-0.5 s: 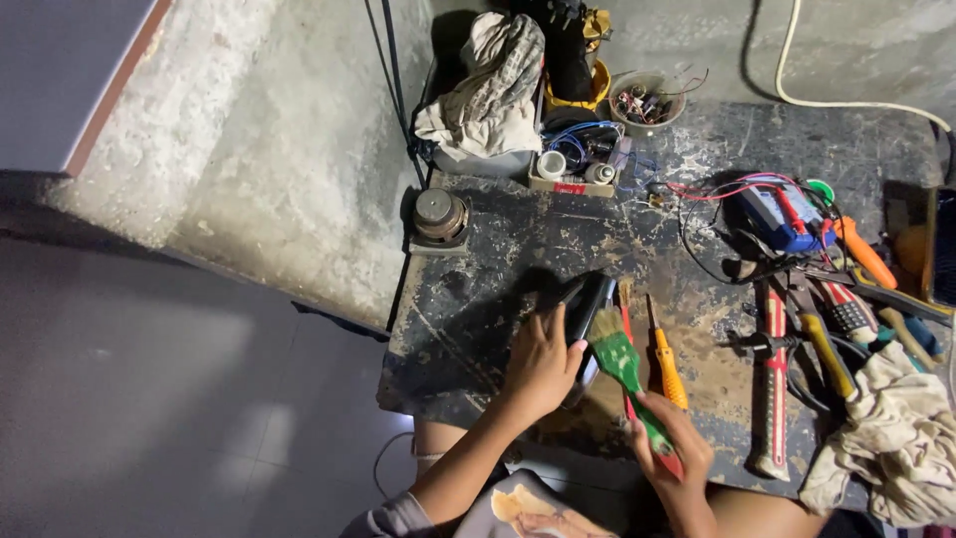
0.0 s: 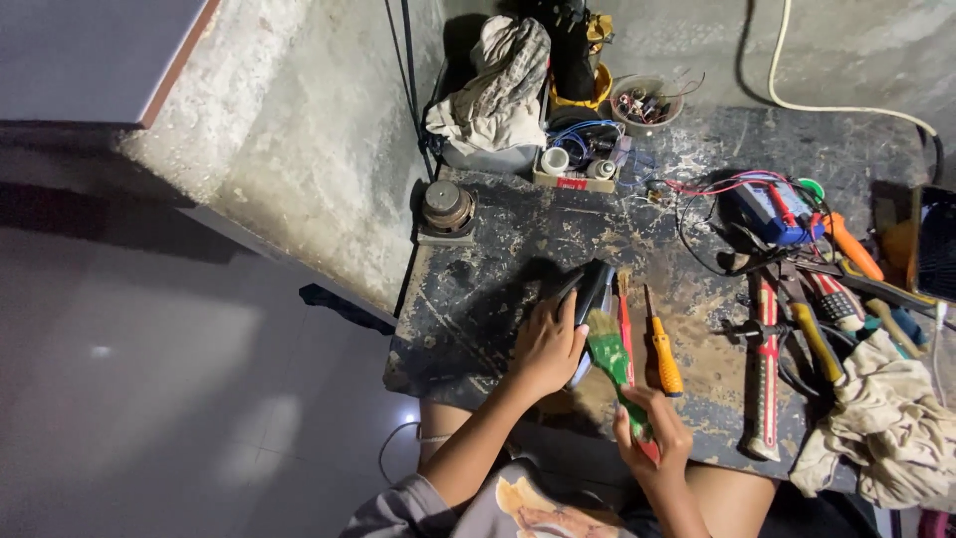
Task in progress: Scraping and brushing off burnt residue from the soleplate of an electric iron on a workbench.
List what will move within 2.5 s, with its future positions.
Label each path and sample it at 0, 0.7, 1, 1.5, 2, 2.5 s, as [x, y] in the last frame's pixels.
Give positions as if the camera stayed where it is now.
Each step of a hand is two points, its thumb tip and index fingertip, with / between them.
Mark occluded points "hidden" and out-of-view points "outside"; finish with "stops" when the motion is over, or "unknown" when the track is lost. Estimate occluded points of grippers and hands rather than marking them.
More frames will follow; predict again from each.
green and red paintbrush: [617, 371] [618, 365] [599, 343] [613, 338] [626, 387] [628, 383]
right hand: [625, 407]/[624, 393] [618, 382]/[619, 372] [586, 374]/[591, 354] [605, 373]/[608, 356] [636, 415]/[628, 398] [638, 406]/[635, 399]

